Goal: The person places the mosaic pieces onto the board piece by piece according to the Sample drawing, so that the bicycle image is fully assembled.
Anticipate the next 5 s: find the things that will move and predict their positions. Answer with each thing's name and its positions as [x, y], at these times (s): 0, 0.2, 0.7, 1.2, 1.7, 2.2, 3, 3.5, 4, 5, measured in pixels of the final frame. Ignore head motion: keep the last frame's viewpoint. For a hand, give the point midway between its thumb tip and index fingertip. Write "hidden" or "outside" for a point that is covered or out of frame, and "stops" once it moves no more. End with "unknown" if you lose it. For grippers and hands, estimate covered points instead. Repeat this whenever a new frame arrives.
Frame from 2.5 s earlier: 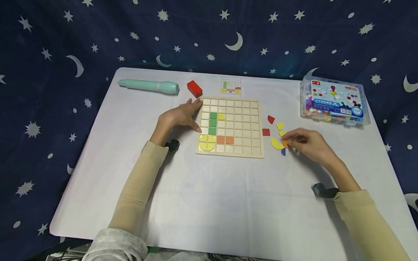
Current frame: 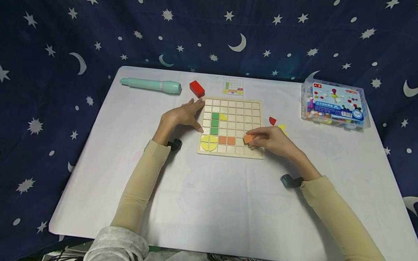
orange square tile: [248, 138] [245, 140] [240, 141] stops
red quarter-circle tile: [272, 120] [272, 120] [272, 120] [272, 120] [272, 120] [272, 120] [272, 119] [271, 120] [270, 121] [258, 127]
right hand: [251, 139] [247, 141] [242, 143] [242, 143] [250, 137] [270, 123] [275, 120] [274, 122] [272, 120] [259, 124]

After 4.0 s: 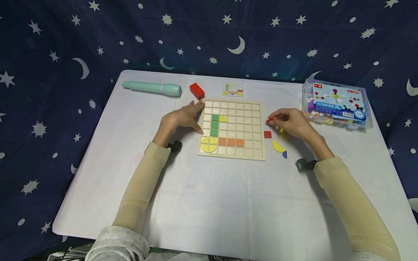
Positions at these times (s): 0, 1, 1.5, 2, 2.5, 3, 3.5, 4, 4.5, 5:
red quarter-circle tile: [270, 122] [258, 128] [254, 127] [251, 130] [248, 136] stops
right hand: [272, 121] [259, 125] [254, 127] [252, 130] [250, 133] [250, 134] [257, 130] [269, 129] [269, 134] [269, 135]

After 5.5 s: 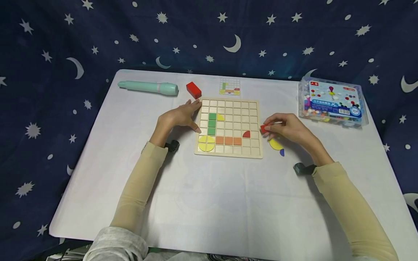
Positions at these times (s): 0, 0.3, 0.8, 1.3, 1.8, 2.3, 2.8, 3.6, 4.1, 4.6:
red square tile: [264, 129] [260, 129] [255, 133] stops
yellow quarter-circle tile: [273, 143] [273, 143] [273, 143] [273, 143] [273, 143] [273, 143] [272, 142] [270, 139] [262, 138] [252, 138]
right hand: [268, 126] [263, 128] [259, 133] [258, 135] [265, 134] [274, 140] [274, 143] [272, 139] [264, 136] [255, 138]

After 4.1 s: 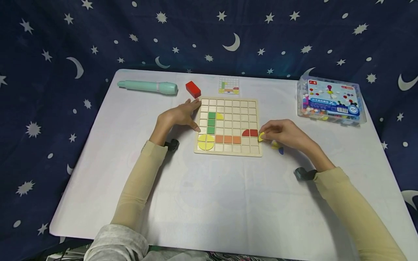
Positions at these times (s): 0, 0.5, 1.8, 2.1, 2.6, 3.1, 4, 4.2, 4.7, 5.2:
yellow quarter-circle tile: [261, 136] [251, 137] [246, 141] stops
yellow quarter-circle tile: [276, 146] hidden hidden hidden hidden [276, 145] [264, 141] [259, 138] [254, 140] [254, 141]
right hand: [263, 135] [254, 136] [250, 138] [259, 139] [273, 144] [278, 146] [266, 142] [259, 140] [254, 138] [254, 139]

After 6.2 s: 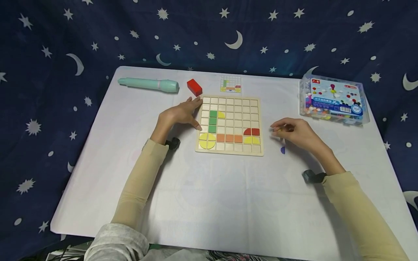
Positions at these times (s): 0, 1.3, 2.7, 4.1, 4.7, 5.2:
yellow quarter-circle tile: hidden [280, 127] [280, 128] [249, 146] stops
right hand: [274, 131] [283, 126] [282, 127] [252, 146] [249, 147] [254, 146]

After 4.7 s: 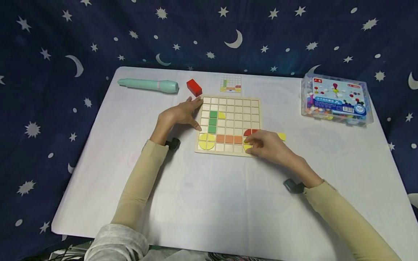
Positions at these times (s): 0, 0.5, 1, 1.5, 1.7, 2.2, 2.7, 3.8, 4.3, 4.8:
yellow quarter-circle tile: [282, 136] [282, 136] [282, 136] [282, 136] [282, 136] [279, 137] [271, 139] [256, 149] stops
right hand: [249, 148] [254, 147] [275, 138] [285, 140] [287, 138] [284, 138] [278, 139] [260, 148] [260, 148] [276, 145]

